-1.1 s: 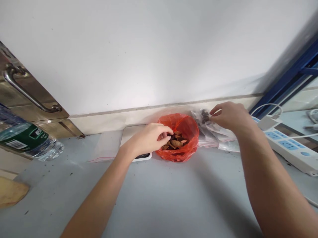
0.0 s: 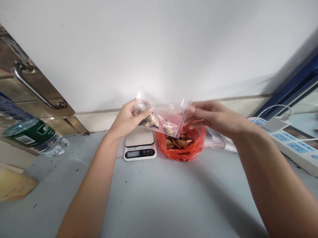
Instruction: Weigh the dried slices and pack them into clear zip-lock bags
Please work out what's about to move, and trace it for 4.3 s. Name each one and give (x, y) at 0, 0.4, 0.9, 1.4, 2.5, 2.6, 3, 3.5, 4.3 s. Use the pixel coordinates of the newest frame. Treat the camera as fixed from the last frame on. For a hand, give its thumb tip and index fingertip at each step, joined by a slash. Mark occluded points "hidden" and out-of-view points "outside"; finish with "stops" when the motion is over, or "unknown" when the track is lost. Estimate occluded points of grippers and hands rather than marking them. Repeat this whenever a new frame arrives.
clear zip-lock bag: (161, 118) (153, 124) (152, 131) (156, 129) (154, 132) (154, 132) (153, 133) (154, 132) (152, 126)
left hand: (159, 109)/(150, 110) (149, 114)/(145, 108) (164, 136)/(159, 138) (163, 134)/(160, 140) (159, 136)/(160, 144) (159, 136)/(158, 144) (157, 138)/(157, 145) (155, 135)/(154, 143) (147, 109)/(148, 111)
right hand: (185, 105)/(185, 121) (167, 132)/(181, 132) (157, 133)/(171, 135) (156, 134)/(167, 134) (158, 138)/(166, 138) (161, 136)/(168, 138) (157, 139)/(164, 138) (168, 135)/(174, 138) (159, 138)/(157, 116)

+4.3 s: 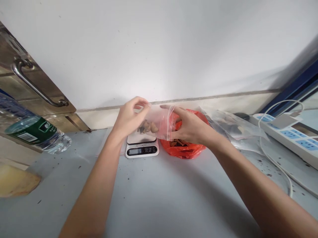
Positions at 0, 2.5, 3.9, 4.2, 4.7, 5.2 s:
clear zip-lock bag: (154, 123) (103, 138) (109, 140) stops
left hand: (149, 105)/(150, 107) (107, 129)/(102, 133) (163, 126)/(166, 128) (164, 128)/(166, 112) (182, 132)/(184, 137) (180, 132)/(184, 136)
right hand: (162, 135)/(159, 113) (114, 147)/(112, 153) (187, 128)/(188, 132) (186, 117)/(177, 110) (220, 119)/(220, 116) (232, 116)/(228, 118)

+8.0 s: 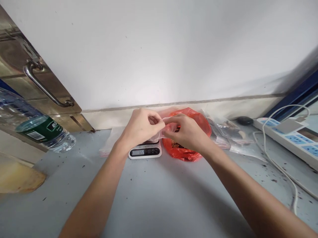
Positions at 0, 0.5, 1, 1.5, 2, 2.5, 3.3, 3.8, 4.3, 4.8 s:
clear zip-lock bag: (157, 132) (171, 115) (178, 115) (188, 107) (183, 103) (169, 114) (104, 141) (110, 143) (118, 143) (113, 141)
left hand: (162, 124)/(163, 131) (152, 112)/(155, 112) (166, 105)/(160, 102) (175, 97)/(175, 96) (162, 92)/(161, 88) (156, 94)/(151, 108) (105, 135)/(104, 136) (118, 135)/(121, 133) (125, 132)/(128, 125) (163, 127)/(173, 129)
right hand: (166, 132)/(164, 132) (176, 131)/(167, 97) (207, 128)/(217, 132) (195, 126)/(190, 118) (196, 112)/(199, 115) (178, 119)/(183, 119) (119, 142)/(118, 148) (122, 156)/(121, 158) unknown

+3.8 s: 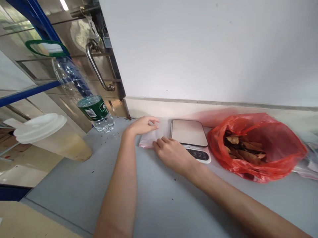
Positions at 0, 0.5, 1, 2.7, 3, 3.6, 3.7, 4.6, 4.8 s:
clear zip-lock bag: (154, 133) (160, 134) (161, 131) stops
clear zip-lock bag: hidden hidden outside hidden outside (309, 132) (290, 125) (238, 133) (237, 132)
left hand: (157, 125)/(159, 124) (165, 124)/(166, 117) (228, 129)/(245, 134) (249, 134)/(265, 136) (272, 131)/(278, 130) (270, 104)/(252, 100) (262, 102)/(243, 97) (240, 136)/(230, 140) (234, 136)/(232, 143)

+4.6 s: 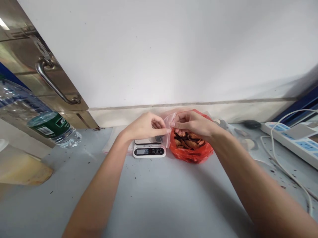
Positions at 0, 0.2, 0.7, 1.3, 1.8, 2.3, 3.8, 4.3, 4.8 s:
clear zip-lock bag: (161, 131) (160, 131) (159, 130) (157, 127) (164, 121) (177, 118) (143, 120) (112, 142) (116, 141)
left hand: (170, 132)/(166, 136) (168, 133)/(168, 139) (164, 134)/(166, 139) (154, 122)/(152, 128) (156, 107)/(159, 109) (166, 102)/(164, 105) (135, 105)/(130, 110) (104, 122)/(101, 127) (114, 141)/(119, 134)
right hand: (168, 130)/(178, 130) (164, 130)/(171, 130) (168, 130)/(173, 126) (179, 127)/(180, 127) (165, 134)/(163, 115) (200, 133)/(203, 138) (154, 120)/(170, 125) (124, 121)/(121, 124) (122, 156)/(117, 157)

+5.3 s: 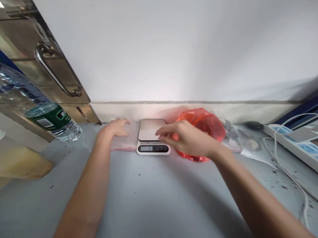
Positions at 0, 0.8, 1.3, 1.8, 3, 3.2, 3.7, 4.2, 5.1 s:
clear zip-lock bag: (125, 136) (133, 134) stops
clear zip-lock bag: (251, 145) (250, 141) (249, 139) (263, 110) (177, 119) (170, 123) (171, 122) (170, 120) (173, 120)
left hand: (126, 136)/(130, 125) (181, 125)/(180, 118) (197, 128)/(196, 124) (198, 119)/(201, 107) (165, 108)/(159, 99) (164, 112)/(159, 104) (180, 133)/(176, 138) (180, 128)/(179, 136) (177, 130)/(176, 136)
right hand: (160, 138)/(154, 143) (205, 123)/(195, 123) (240, 131)/(245, 128) (266, 98)/(275, 97) (196, 127)/(209, 130) (186, 131)/(208, 130) (178, 130)/(191, 129) (178, 128)/(193, 121) (185, 125)/(201, 121)

